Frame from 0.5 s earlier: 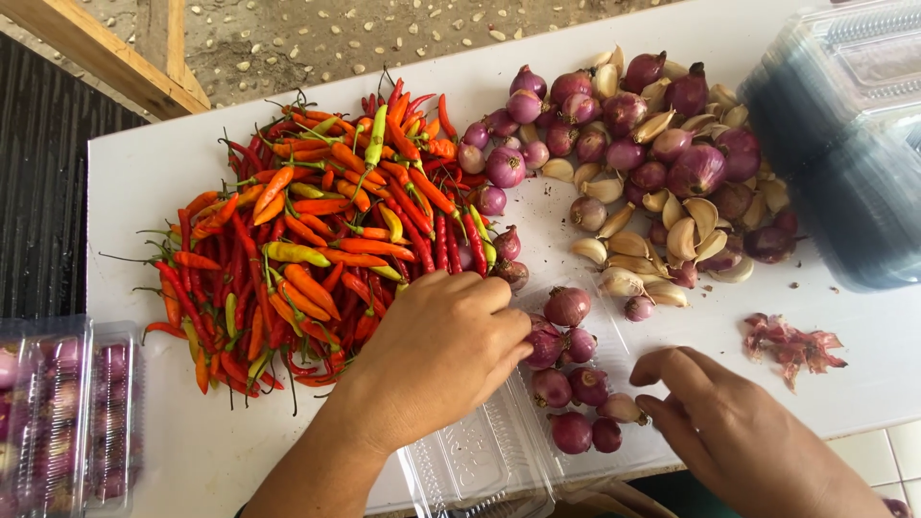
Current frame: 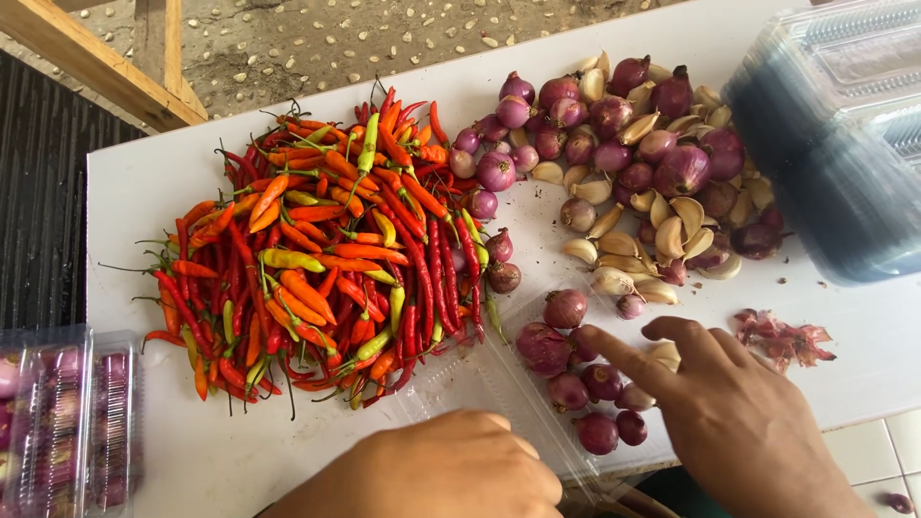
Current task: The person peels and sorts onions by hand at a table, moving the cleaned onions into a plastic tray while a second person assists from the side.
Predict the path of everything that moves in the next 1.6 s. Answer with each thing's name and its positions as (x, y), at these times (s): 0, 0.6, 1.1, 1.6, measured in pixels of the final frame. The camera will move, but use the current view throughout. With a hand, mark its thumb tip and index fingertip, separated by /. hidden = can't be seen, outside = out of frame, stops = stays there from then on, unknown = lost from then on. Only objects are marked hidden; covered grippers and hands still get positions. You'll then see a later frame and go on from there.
clear plastic clamshell tray with shallots: (530, 396) (525, 397) (531, 398) (602, 396)
left hand: outside outside (465, 466)/(464, 484) (579, 436)/(534, 441)
right hand: (671, 387)/(590, 329) (648, 400)/(571, 347) (660, 379)/(637, 337) (755, 384)/(656, 320)

